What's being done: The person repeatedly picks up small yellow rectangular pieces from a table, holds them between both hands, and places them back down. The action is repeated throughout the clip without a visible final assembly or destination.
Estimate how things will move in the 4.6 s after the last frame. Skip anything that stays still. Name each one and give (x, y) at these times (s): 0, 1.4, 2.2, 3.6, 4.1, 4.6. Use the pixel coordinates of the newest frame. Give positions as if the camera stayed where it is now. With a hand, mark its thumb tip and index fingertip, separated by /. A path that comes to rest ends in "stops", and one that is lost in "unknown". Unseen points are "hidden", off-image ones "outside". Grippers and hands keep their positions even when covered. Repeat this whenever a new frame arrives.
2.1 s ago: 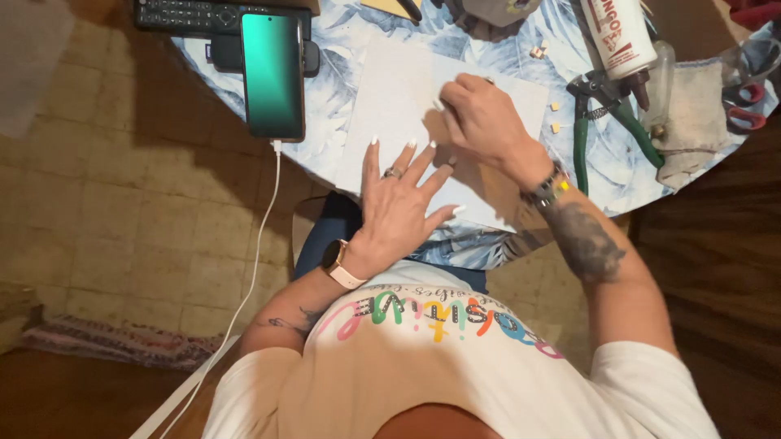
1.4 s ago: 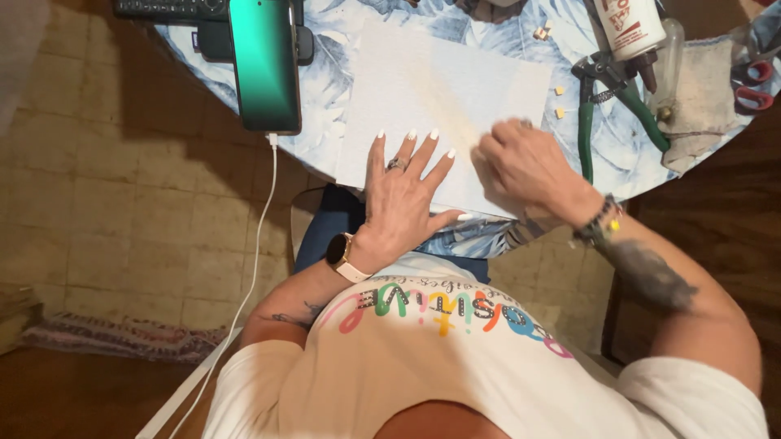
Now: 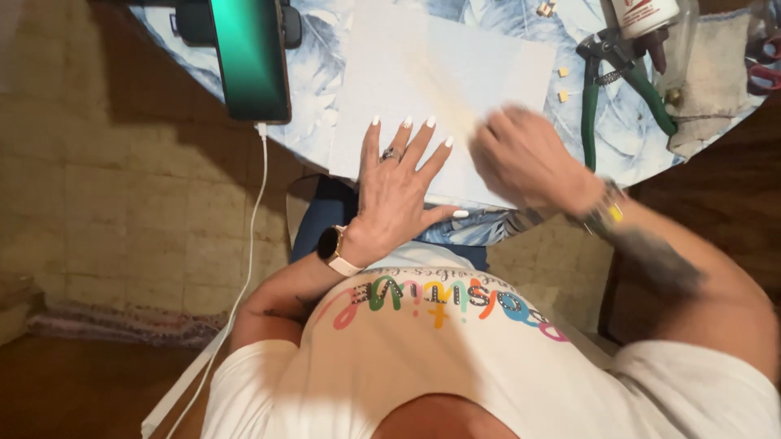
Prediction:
small yellow tile: hidden (463, 149) (461, 153) hidden (565, 71) (563, 85)
left hand: (460, 211)/(448, 145) (450, 165)/(465, 135) (457, 165)/(463, 144) (452, 197)/(450, 147) (445, 173)/(451, 120) (453, 155)/(458, 114)
right hand: (477, 159)/(486, 143) (474, 139)/(464, 153) (470, 145)/(459, 163) (599, 92)/(609, 102) (571, 79)/(592, 83) (602, 52)/(605, 47)

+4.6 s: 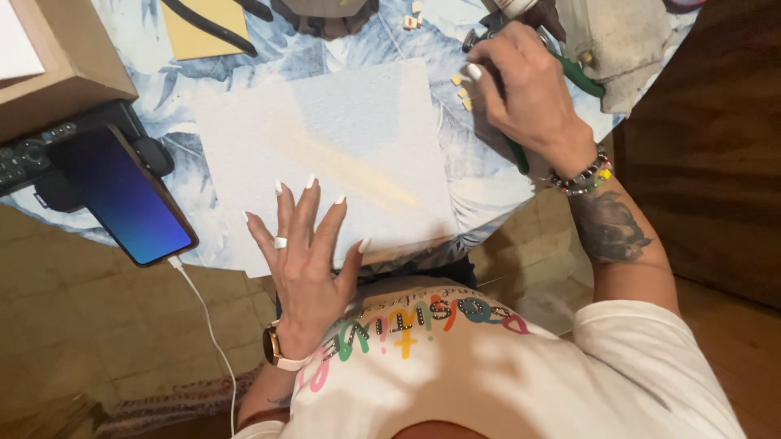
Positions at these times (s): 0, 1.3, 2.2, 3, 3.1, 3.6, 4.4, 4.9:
small yellow tile: (416, 7) (350, 197) (327, 228) hidden hidden hidden hidden hidden
left hand: (358, 235)/(343, 201) (341, 231)/(321, 204) (328, 240)/(320, 229) (371, 267)/(345, 230) (374, 267)/(348, 220) (374, 277)/(343, 227) stops
right hand: (479, 65)/(479, 59) (360, 192)/(349, 184) (348, 201)/(346, 220) (320, 183)/(329, 175) (293, 159)/(314, 152) (386, 206)/(392, 201) (398, 209)/(406, 205) (284, 162)/(297, 152)

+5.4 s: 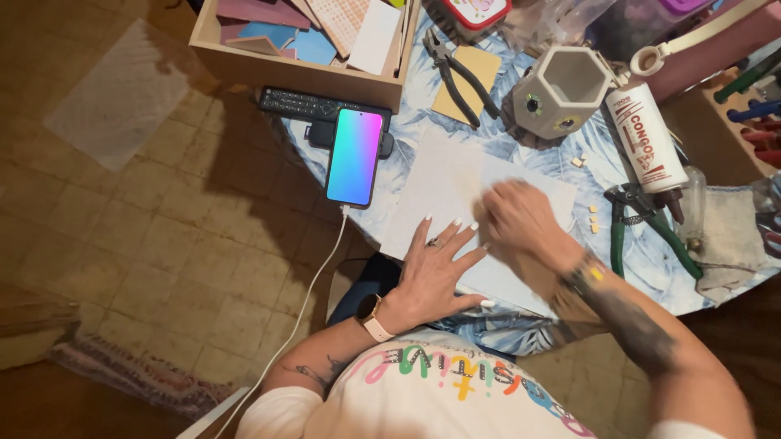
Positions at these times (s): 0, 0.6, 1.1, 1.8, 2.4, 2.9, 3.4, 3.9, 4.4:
left hand: (486, 302)/(484, 251) (487, 301)/(485, 249) (485, 302)/(485, 249) (498, 228)/(503, 183) (488, 216)/(501, 186) (494, 221)/(504, 192) (487, 238)/(494, 195) (483, 283)/(481, 246) (487, 288)/(483, 245)
right hand: (488, 211)/(495, 210) (517, 267)/(527, 264) (487, 225)/(498, 225) (505, 190)/(495, 210) (500, 195)/(487, 217) (503, 196)/(497, 227) (496, 212)/(495, 226) (480, 198)/(485, 196) (522, 265)/(527, 262)

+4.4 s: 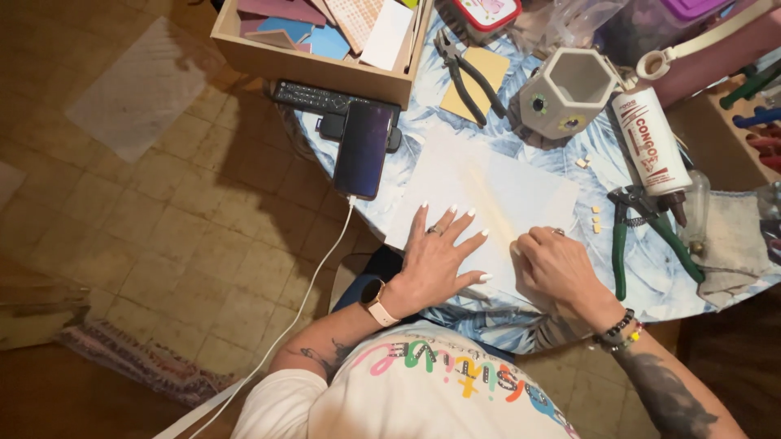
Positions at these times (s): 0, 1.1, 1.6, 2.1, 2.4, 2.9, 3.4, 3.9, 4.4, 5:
left hand: (488, 277)/(485, 236) (486, 280)/(483, 235) (486, 280)/(484, 233) (500, 246)/(511, 230) (496, 244)/(509, 228) (499, 250)/(508, 244) stops
right hand: (524, 258)/(528, 256) (479, 175)/(487, 172) (527, 260)/(530, 256) (514, 230)/(500, 245) (512, 230)/(493, 246) (504, 247)/(491, 255) (511, 245)/(500, 263) (505, 247)/(495, 261) stops

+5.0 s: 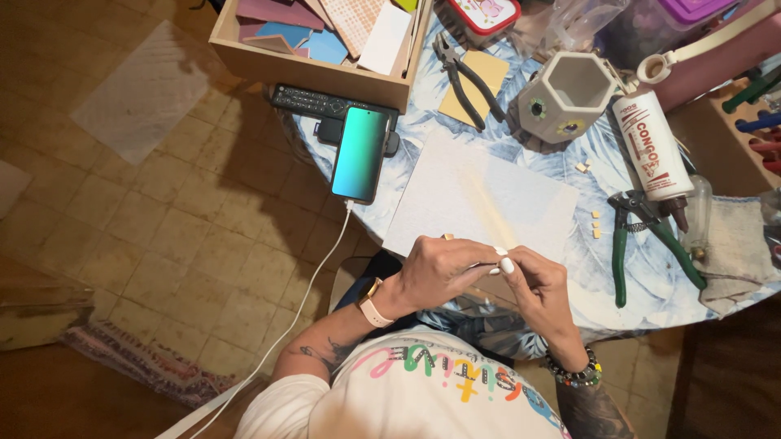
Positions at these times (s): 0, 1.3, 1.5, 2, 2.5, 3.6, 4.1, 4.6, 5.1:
left hand: (494, 264)/(502, 261) (498, 213)/(511, 200) (497, 200)/(505, 185) (491, 205)/(501, 190) (490, 211)/(498, 195) (482, 299)/(482, 250) (481, 299)/(480, 250) (497, 268)/(501, 218) (497, 219)/(507, 202)
right hand: (500, 257)/(488, 269) (516, 194)/(506, 221) (515, 185)/(506, 205) (522, 188)/(502, 204) (505, 193)/(500, 216) (525, 281)/(528, 274) (480, 204)/(488, 199) (520, 225)/(520, 240) (506, 206)/(485, 207)

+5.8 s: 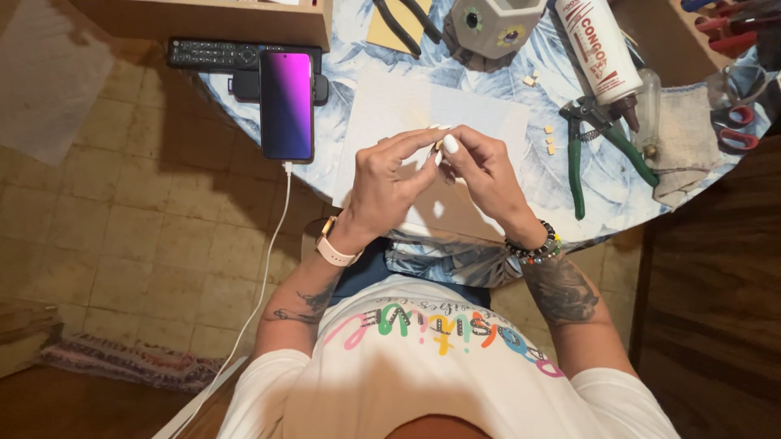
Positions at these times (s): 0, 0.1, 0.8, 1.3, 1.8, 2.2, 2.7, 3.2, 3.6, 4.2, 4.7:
left hand: (439, 154)/(450, 134) (440, 157)/(449, 138) (452, 230)/(450, 190) (443, 243)/(449, 200) (444, 248)/(447, 198) stops
right hand: (449, 141)/(438, 158) (446, 141)/(438, 162) (438, 129)/(446, 133) (420, 123)/(429, 118) (438, 140)/(447, 137) (450, 163)/(455, 156) (418, 117)/(424, 115) (478, 197)/(486, 197) (422, 117)/(433, 117) (426, 104)/(434, 103) (438, 132)/(445, 126)

